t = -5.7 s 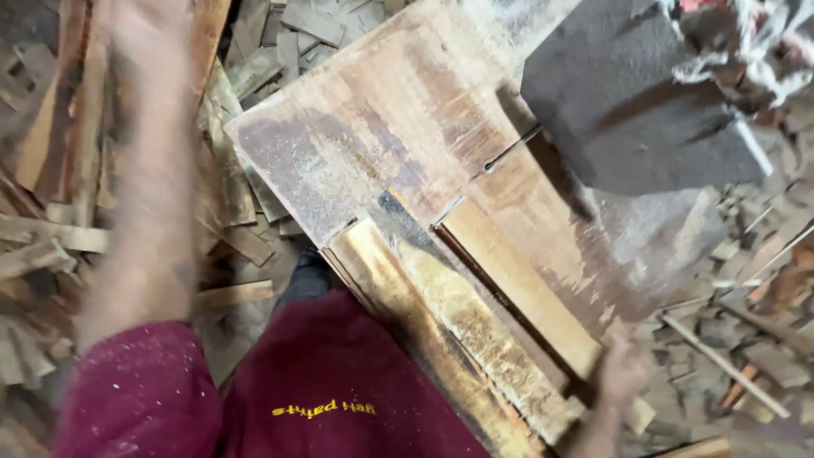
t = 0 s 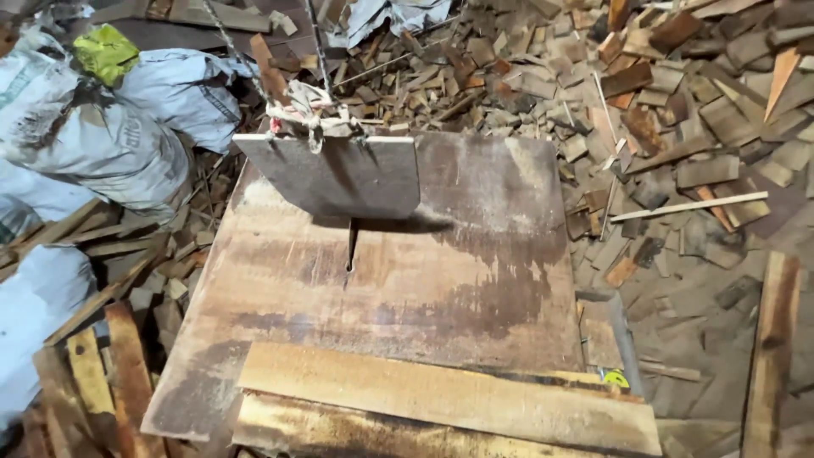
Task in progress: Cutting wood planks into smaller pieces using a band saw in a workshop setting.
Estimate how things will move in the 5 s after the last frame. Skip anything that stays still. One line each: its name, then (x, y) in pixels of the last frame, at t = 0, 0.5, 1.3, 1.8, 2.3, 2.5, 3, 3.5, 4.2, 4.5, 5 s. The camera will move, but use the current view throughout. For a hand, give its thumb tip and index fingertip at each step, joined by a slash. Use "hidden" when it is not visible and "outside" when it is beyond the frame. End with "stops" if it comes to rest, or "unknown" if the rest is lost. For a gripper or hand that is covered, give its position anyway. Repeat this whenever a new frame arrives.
left hand: (255, 368)/(273, 363) (259, 373)/(271, 362) (201, 383)/(225, 360) (211, 376)/(231, 355) (207, 380)/(228, 358) (205, 379)/(227, 358) (190, 378)/(212, 357) (200, 379)/(217, 359) (199, 414)/(213, 391) outside outside

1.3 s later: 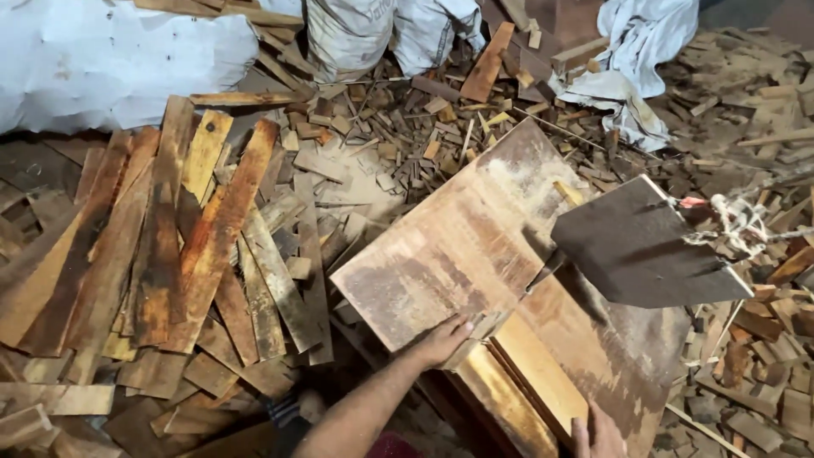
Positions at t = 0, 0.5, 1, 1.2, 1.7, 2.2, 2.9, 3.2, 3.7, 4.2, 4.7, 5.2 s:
long orange plank: (223, 235) (223, 235) (223, 235) (223, 235) (223, 235) (223, 235) (223, 235) (223, 235) (223, 235) (223, 235) (188, 212) (189, 187)
left hand: (469, 326)/(465, 313) (466, 322)/(465, 311) (463, 323)/(461, 312) (464, 323)/(462, 311) (464, 316)/(463, 305) (464, 321)/(463, 309) (443, 344)/(444, 329) (329, 384)/(334, 370) (226, 420)/(223, 424) (170, 319)/(155, 329) (194, 321)/(208, 319) (258, 317)/(265, 316)

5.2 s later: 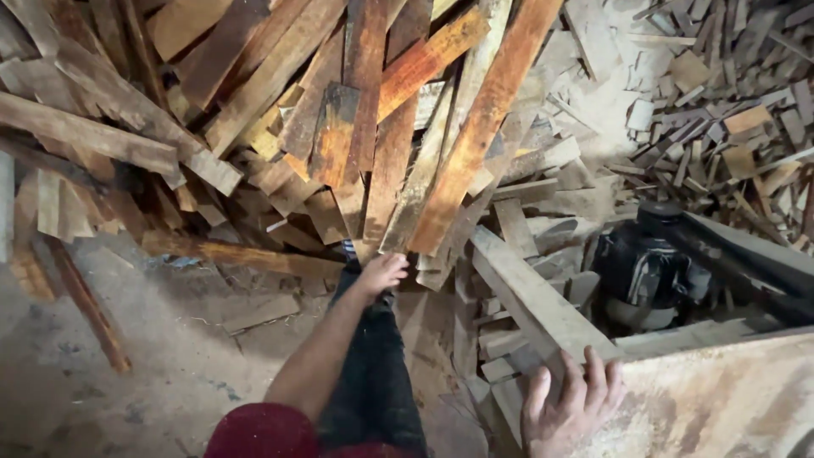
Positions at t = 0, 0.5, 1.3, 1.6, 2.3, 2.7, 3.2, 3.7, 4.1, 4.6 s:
long orange plank: (490, 108) (490, 108) (508, 149) (511, 147) (521, 153) (509, 146) (542, 108) stops
pale mottled plank: (473, 95) (473, 95) (473, 95) (473, 95) (473, 95) (473, 95) (473, 95) (531, 149) (504, 187) (502, 183)
light brown plank: (314, 89) (314, 89) (314, 89) (314, 89) (314, 89) (314, 89) (314, 89) (314, 89) (314, 89) (351, 80)
left hand: (402, 262)/(407, 261) (384, 337)/(378, 320) (381, 339)/(373, 330) (381, 335)/(374, 328) (384, 337)/(376, 330) (389, 332)/(381, 325) (391, 333)/(382, 325) (394, 332)/(386, 324) (365, 228)/(358, 229) (340, 142)/(315, 127)
right hand: (543, 367)/(569, 354) (431, 318)/(442, 291) (494, 249)/(473, 238) (478, 239)/(471, 236) (477, 243)/(481, 244) (468, 257)/(478, 251) (448, 215)/(484, 201) (495, 285)/(457, 269) (497, 294)/(463, 289) (470, 302)/(461, 301)

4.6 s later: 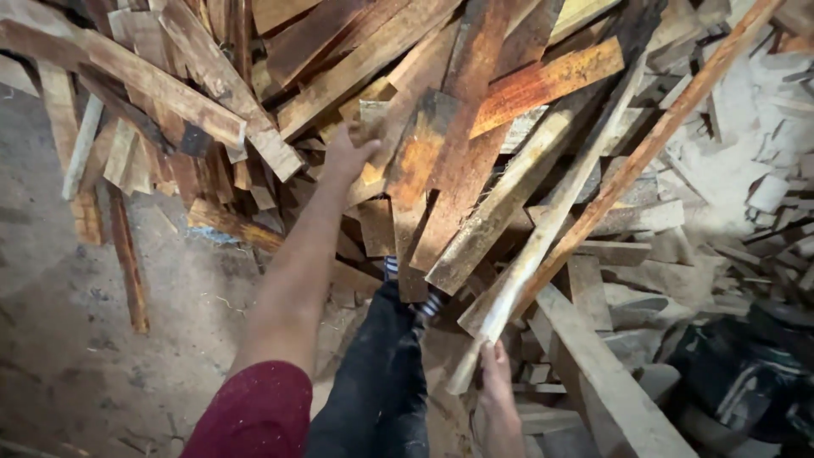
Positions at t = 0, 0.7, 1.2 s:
pale mottled plank: (560, 210) (524, 190) (533, 218)
light brown plank: (410, 87) (545, 192) (570, 186)
left hand: (386, 147)/(364, 129) (425, 376)/(431, 368) (369, 211)/(368, 211)
right hand: (492, 342)/(482, 339) (480, 352)/(470, 342) (476, 362)/(476, 355)

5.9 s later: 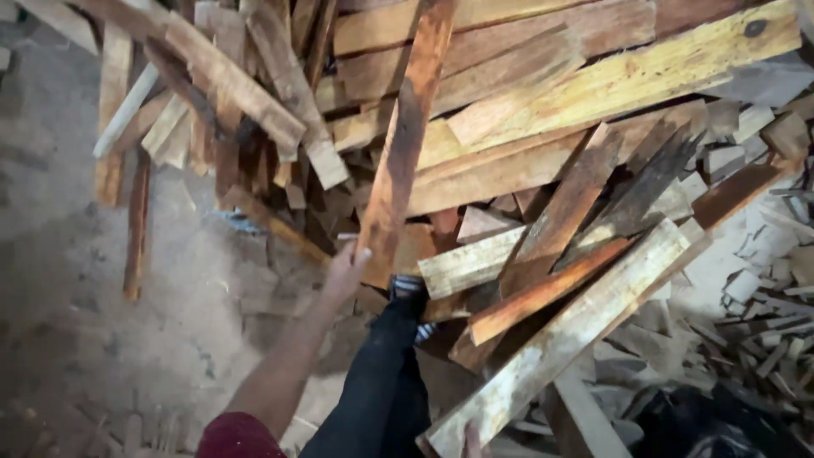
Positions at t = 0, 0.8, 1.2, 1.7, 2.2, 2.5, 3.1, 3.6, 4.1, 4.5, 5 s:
long orange plank: (706, 216) (706, 216) (706, 216) (706, 216) (706, 216) (706, 216) (706, 216) (706, 216) (706, 216) (628, 250) (621, 275)
pale mottled plank: (560, 337) (549, 331) (551, 321) (539, 312) (566, 300) (566, 300) (517, 371) (532, 307) (463, 280) (448, 274) (453, 275)
light brown plank: (604, 324) (587, 322) (586, 315) (590, 304) (594, 294) (597, 295) hidden hidden (482, 251) (464, 247) (469, 249)
dark-stained reddish plank: (407, 134) (394, 164) (403, 101) (473, 208) (516, 201) (502, 181) (470, 176) (495, 184) stops
left hand: (367, 251)/(366, 243) (337, 329)/(345, 323) (345, 269)/(361, 249) (415, 291)/(409, 293) (446, 306)/(438, 295) (402, 277)/(400, 263) (412, 277)/(407, 264) (503, 339)/(512, 358) (462, 302)/(465, 306) (449, 327)/(443, 328) (453, 328)/(450, 327)
right hand: (482, 433)/(475, 422) (479, 404)/(469, 394) (478, 393)/(472, 382) (489, 386)/(479, 373) (505, 373)/(496, 364) (511, 367)/(504, 363) (468, 454)/(463, 457) (462, 454)/(475, 445) (472, 381)/(471, 367) (581, 291)/(581, 298) (571, 312)/(561, 318)

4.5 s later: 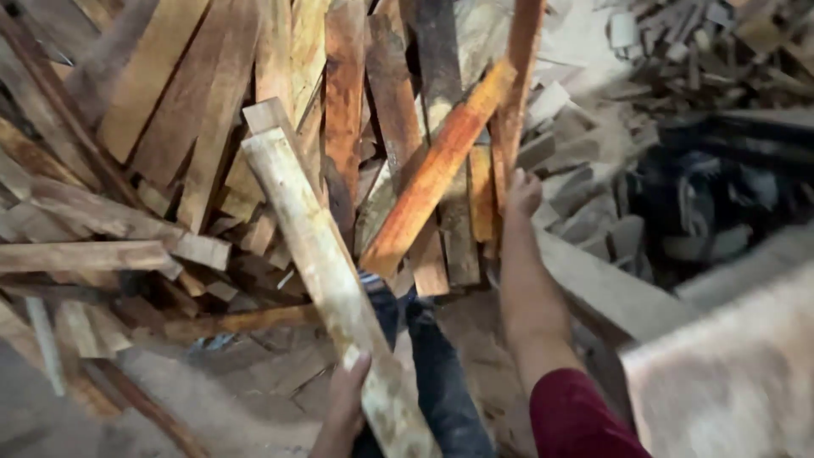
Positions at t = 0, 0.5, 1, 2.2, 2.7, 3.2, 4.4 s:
long orange plank: (513, 108) (516, 158) (613, 400) hidden outside outside hidden
pale mottled plank: (333, 293) (331, 298) (203, 326) hidden outside outside outside
light brown plank: (331, 248) (331, 252) (175, 282) hidden outside outside outside
left hand: (365, 358)/(369, 350) (362, 366)/(367, 354) (260, 421)/(287, 392) unknown
right hand: (517, 169)/(524, 174) (518, 204)/(515, 213) (524, 388)/(505, 368) unknown

